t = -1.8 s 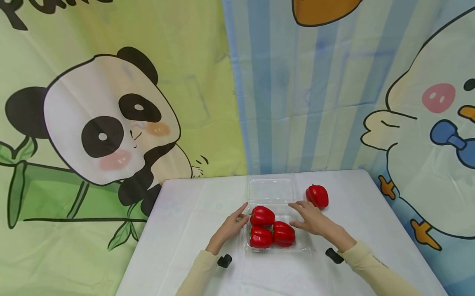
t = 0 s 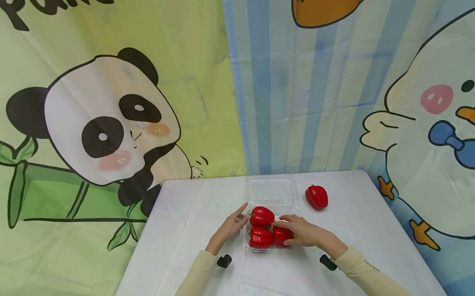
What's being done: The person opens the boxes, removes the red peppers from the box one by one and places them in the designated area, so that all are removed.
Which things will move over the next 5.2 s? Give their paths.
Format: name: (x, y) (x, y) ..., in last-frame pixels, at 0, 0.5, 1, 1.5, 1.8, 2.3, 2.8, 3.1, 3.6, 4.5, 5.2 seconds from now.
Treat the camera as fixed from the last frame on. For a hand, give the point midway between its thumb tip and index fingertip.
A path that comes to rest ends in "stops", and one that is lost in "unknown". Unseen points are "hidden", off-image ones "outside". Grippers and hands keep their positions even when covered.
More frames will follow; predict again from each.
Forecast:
red bell pepper: (284, 235) (283, 235) (283, 235) (283, 234) (283, 234) (284, 232) (285, 228) (287, 226) (289, 223) (297, 215) (302, 210)
right hand: (278, 237) (277, 238) (277, 238) (278, 238) (278, 237) (279, 235) (281, 232) (282, 229) (285, 226) (293, 218) (299, 213)

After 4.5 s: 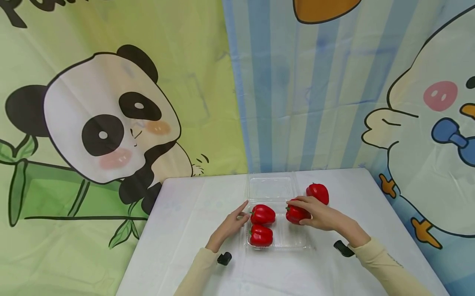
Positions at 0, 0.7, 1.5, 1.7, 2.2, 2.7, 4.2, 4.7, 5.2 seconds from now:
red bell pepper: (298, 213) (303, 208) (309, 206) (310, 206) (315, 206) (320, 207) (339, 202) (341, 201) (342, 198)
right hand: (294, 217) (300, 211) (306, 208) (307, 208) (312, 208) (317, 208) (335, 201) (339, 200) (341, 197)

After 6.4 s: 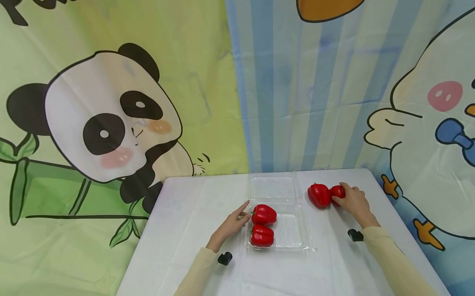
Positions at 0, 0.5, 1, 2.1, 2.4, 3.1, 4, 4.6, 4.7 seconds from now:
right hand: (338, 193) (339, 193) (338, 193) (337, 192) (337, 193) (335, 192) (331, 191) (325, 192) (324, 193)

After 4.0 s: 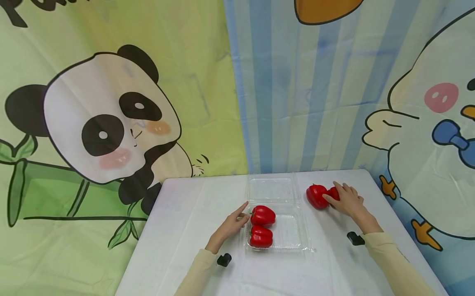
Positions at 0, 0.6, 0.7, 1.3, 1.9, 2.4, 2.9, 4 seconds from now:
right hand: (329, 192) (323, 193) (322, 193) (317, 198) (311, 200) (307, 201) (301, 203) (288, 208)

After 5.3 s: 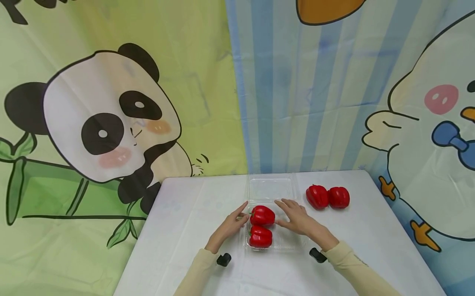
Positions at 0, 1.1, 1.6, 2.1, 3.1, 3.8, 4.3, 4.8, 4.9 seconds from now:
right hand: (275, 213) (269, 217) (264, 219) (261, 222) unknown

